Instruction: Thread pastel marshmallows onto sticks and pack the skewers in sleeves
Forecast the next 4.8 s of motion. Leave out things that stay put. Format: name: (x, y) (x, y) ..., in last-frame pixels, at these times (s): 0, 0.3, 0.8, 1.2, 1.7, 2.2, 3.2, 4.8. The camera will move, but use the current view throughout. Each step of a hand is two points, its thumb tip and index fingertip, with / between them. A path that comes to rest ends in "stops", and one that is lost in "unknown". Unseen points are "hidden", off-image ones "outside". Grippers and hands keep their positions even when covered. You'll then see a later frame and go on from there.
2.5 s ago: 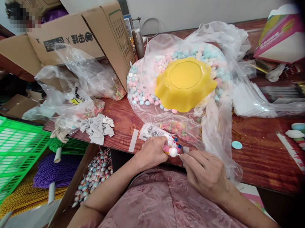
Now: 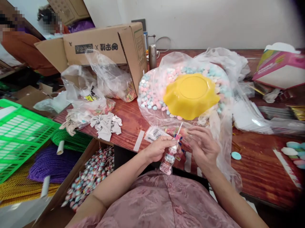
marshmallow skewer in printed sleeve: (170, 156) (171, 168) (190, 161) (197, 169) (185, 158) (172, 159) (175, 149) (164, 156)
gold twist tie: hidden hidden hidden hidden hidden (254, 167) (176, 147) hidden
left hand: (182, 142)/(180, 150) (189, 161)/(180, 169) (195, 164)/(189, 172) (201, 172)/(194, 179) (192, 154)/(190, 159) (179, 152)/(176, 154) (173, 147)/(177, 153) (171, 147)/(167, 147)
right hand: (190, 137)/(188, 135) (191, 161)/(182, 156) (200, 162)/(194, 157) (206, 170)/(205, 176) (256, 162)/(253, 163) (264, 164)/(262, 166) (179, 155)/(171, 146) (239, 148)/(238, 151)

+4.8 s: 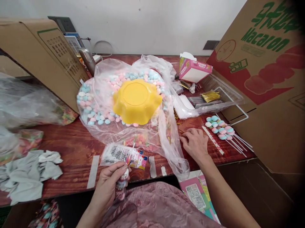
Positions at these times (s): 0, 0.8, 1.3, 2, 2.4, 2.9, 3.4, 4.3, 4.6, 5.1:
marshmallow skewer in printed sleeve: (122, 181) (126, 178) (125, 176) (131, 174) (124, 178) (123, 179) (115, 172) (124, 172) (127, 169) (123, 194)
gold twist tie: hidden (186, 138) (187, 130) (138, 156) (127, 159) (128, 161) (119, 156) (125, 161) (127, 159) (137, 180)
left hand: (127, 166)/(126, 166) (129, 166)/(130, 168) (130, 165)/(131, 168) (136, 157)/(137, 158) (124, 166)/(128, 166) (124, 164)/(128, 166) (119, 161)/(122, 161) (126, 163)/(129, 170) (127, 163)/(129, 172) (131, 183)/(133, 185)
right hand: (183, 137)/(183, 138) (187, 133)/(187, 135) (188, 129)/(187, 129) (154, 156)/(148, 156) (132, 161)/(133, 154) (138, 164)/(131, 169) (141, 158)/(134, 159) (134, 167)/(127, 157) (130, 168)/(134, 169) (143, 166)/(141, 173)

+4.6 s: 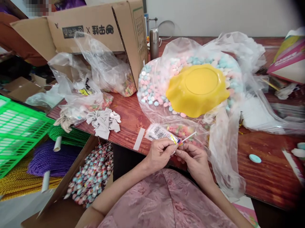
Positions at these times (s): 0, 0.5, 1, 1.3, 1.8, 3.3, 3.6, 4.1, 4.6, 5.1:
marshmallow skewer in printed sleeve: (173, 150) (171, 168) (175, 155) (174, 156) (176, 155) (168, 154) (180, 153) (178, 151) (172, 151) hidden
gold twist tie: (175, 141) (187, 165) (179, 146) (178, 149) (181, 146) hidden hidden hidden (177, 150) hidden
left hand: (177, 145)/(176, 153) (186, 164)/(182, 166) (182, 147)/(182, 154) (178, 148)/(177, 158) (183, 149)/(182, 153) (168, 161)/(166, 157) (189, 161)/(186, 158) (180, 150)/(184, 132) (166, 155)/(176, 152) (127, 154)/(133, 149)
right hand: (176, 150)/(178, 154) (194, 156)/(190, 161) (185, 150)/(181, 150) (184, 151)/(179, 151) (181, 152)/(181, 153) (178, 164)/(177, 166) (187, 133)/(185, 138) (189, 144)/(184, 145) (172, 154)/(177, 155) (168, 157)/(166, 160)

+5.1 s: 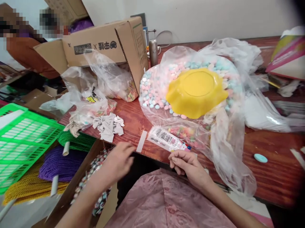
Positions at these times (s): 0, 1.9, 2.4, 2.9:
pastel marshmallow skewer: hidden outside (294, 153) (279, 152)
left hand: (131, 156)/(136, 151) (173, 142)/(175, 142) (172, 142)/(171, 147) (173, 143)/(173, 145)
right hand: (170, 158)/(169, 161) outside unknown

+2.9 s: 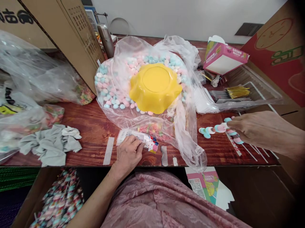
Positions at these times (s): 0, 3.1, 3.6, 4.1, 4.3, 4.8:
pastel marshmallow skewer: (214, 129) (211, 127) (193, 137) (172, 147) (167, 149) (166, 150)
clear printed sleeve: (143, 141) (150, 150) (147, 145) stops
left hand: (143, 143)/(143, 145) (146, 148)/(149, 147) (144, 147)/(146, 148) (145, 146)/(144, 149) stops
right hand: (239, 128)/(233, 132) (231, 124)/(227, 128) unknown

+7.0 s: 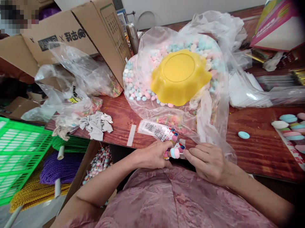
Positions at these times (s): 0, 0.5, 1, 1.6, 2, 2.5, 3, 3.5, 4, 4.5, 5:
pastel marshmallow skewer: (173, 153) (168, 150) (164, 146) (164, 150) (165, 146) (164, 148) (165, 151) (165, 151) (163, 148) (157, 141) (155, 137)
clear printed sleeve: (166, 154) (164, 151) (158, 147) (159, 150) (160, 146) (160, 148) (161, 152) (160, 149) (159, 148) (155, 140) (153, 138)
left hand: (171, 165)/(173, 156) (173, 156)/(172, 142) (150, 146)/(155, 145) (159, 153)/(159, 152) (158, 146)/(158, 143) (158, 148)/(158, 145) (158, 154)/(158, 153) (158, 149)/(157, 147) (165, 151)/(159, 150) (161, 148)/(156, 145) (148, 140)/(151, 138)
right hand: (193, 156)/(182, 156) (179, 154)/(175, 158) (182, 145)/(176, 148) (182, 153)/(174, 152) (182, 146)/(179, 151) (179, 150)/(177, 154) (182, 155)/(175, 154) (180, 158)/(174, 160) (177, 147)/(173, 152) (171, 137)/(166, 143) (161, 134)/(168, 140)

